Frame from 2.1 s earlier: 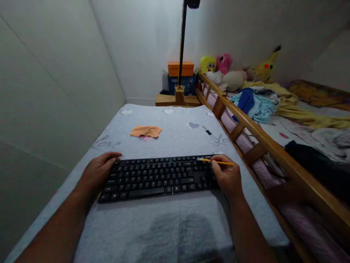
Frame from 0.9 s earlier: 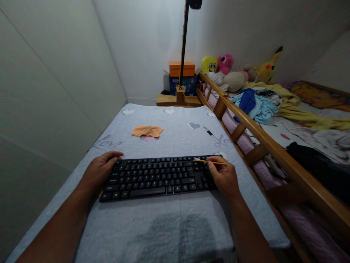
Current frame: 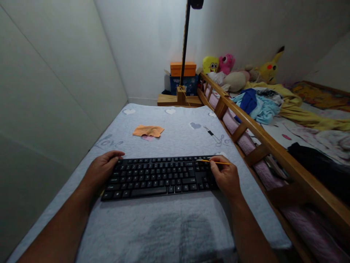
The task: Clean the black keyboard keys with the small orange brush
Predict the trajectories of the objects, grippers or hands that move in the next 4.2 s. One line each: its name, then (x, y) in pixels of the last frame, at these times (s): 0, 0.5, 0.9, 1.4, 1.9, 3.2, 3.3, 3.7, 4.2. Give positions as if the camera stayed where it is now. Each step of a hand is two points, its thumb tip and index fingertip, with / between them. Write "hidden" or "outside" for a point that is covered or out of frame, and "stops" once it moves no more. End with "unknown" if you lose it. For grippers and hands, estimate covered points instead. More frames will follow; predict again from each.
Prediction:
small orange brush: (213, 162) (219, 162) (211, 161) (214, 152) (219, 151) (231, 155) (230, 157) (229, 161) (233, 167)
right hand: (211, 161)/(209, 163) (217, 161)/(215, 163) (208, 160)/(207, 162) (211, 150)/(210, 154) (216, 149)/(215, 153) (228, 152)/(225, 155) (226, 154)/(223, 157) (225, 157)/(223, 161) (228, 163)/(226, 170)

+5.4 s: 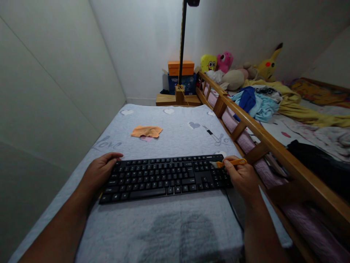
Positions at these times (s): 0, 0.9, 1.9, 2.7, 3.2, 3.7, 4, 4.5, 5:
small orange brush: (229, 163) (239, 160) (234, 163) (236, 165) (237, 170) (247, 163) (239, 161) stops
right hand: (226, 160)/(222, 164) (235, 157)/(231, 161) (230, 159)/(227, 165) (232, 161)/(229, 167) (233, 166)/(232, 174) (242, 159)/(237, 164) (235, 158)/(231, 159) stops

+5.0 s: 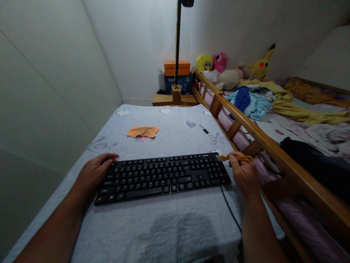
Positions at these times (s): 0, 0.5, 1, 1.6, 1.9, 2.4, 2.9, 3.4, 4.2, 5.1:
small orange brush: (234, 159) (236, 164) (240, 173) (242, 160) (243, 160) (243, 160) (244, 162) (245, 164) (247, 170) (231, 150)
right hand: (232, 155)/(228, 158) (233, 160)/(230, 167) (236, 168)/(237, 178) (237, 156)/(234, 159) (239, 156)/(235, 160) (240, 156)/(236, 159) unknown

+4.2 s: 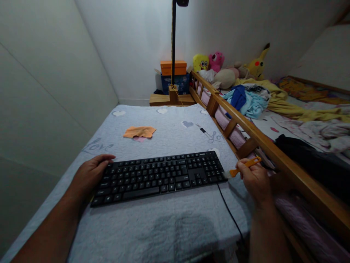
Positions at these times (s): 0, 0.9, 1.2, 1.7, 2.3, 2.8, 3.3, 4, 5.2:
small orange brush: (242, 167) (226, 148) (215, 147) (218, 147) (220, 147) (219, 148) (216, 149) (216, 149) (227, 147)
right hand: (239, 162)/(238, 170) (221, 147)/(219, 150) (211, 144)/(211, 148) (215, 143)/(215, 147) (217, 144)/(217, 147) (217, 144)/(216, 147) (214, 146)/(213, 149) (213, 147)/(213, 150) (224, 144)/(223, 147)

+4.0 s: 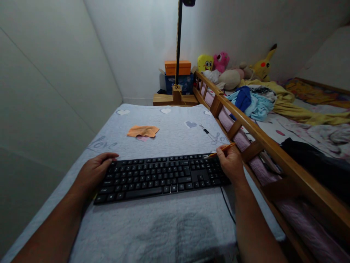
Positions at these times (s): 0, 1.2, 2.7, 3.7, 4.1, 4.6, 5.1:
small orange brush: (220, 151) (232, 149) (224, 150) (230, 150) (233, 150) (220, 151) (219, 152)
right hand: (217, 148)/(217, 151) (229, 146)/(228, 150) (221, 149)/(220, 151) unknown

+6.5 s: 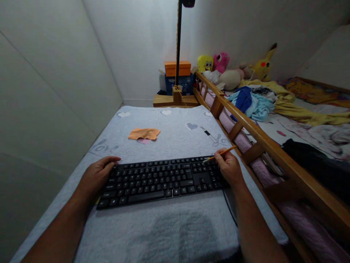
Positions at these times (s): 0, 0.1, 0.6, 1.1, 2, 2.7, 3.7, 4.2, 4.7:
small orange brush: (220, 154) (221, 154) (235, 153) (226, 154) (238, 152) (233, 153) (240, 152) (226, 156) (220, 158)
right hand: (215, 153)/(216, 157) (217, 152)/(218, 156) (230, 151)/(230, 153) (222, 152)/(222, 155) (231, 151)/(231, 154) (226, 152)/(226, 155) (234, 151)/(233, 153) (220, 155)/(218, 157) (215, 157)/(211, 159)

